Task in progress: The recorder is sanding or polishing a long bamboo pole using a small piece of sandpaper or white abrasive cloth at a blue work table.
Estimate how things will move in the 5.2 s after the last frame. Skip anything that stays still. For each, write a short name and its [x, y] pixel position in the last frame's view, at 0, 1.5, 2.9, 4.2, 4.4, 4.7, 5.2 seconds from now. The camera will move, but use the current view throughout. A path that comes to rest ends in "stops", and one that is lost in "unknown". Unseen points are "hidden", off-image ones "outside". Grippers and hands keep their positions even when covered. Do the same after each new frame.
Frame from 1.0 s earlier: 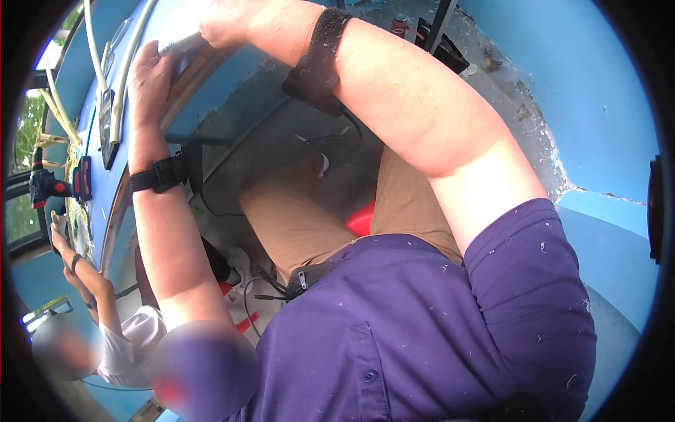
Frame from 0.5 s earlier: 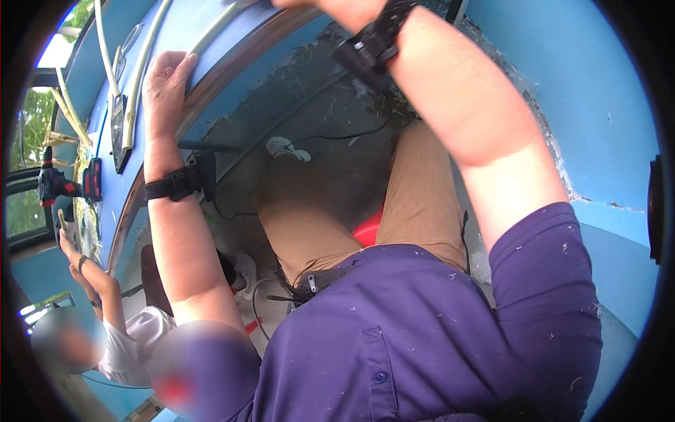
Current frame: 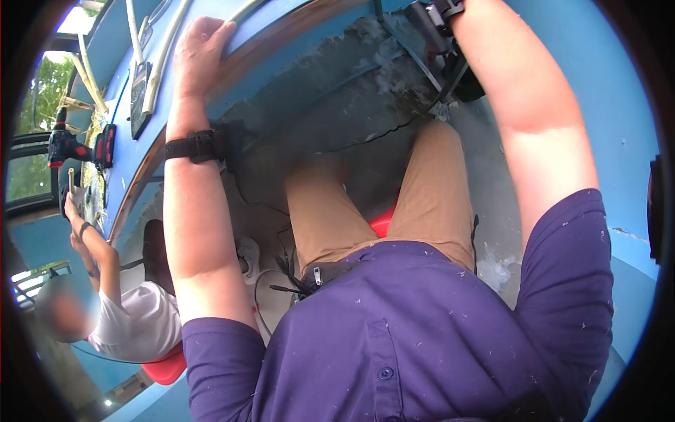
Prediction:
long bamboo pole: [251, 6] outside outside outside outside outside outside

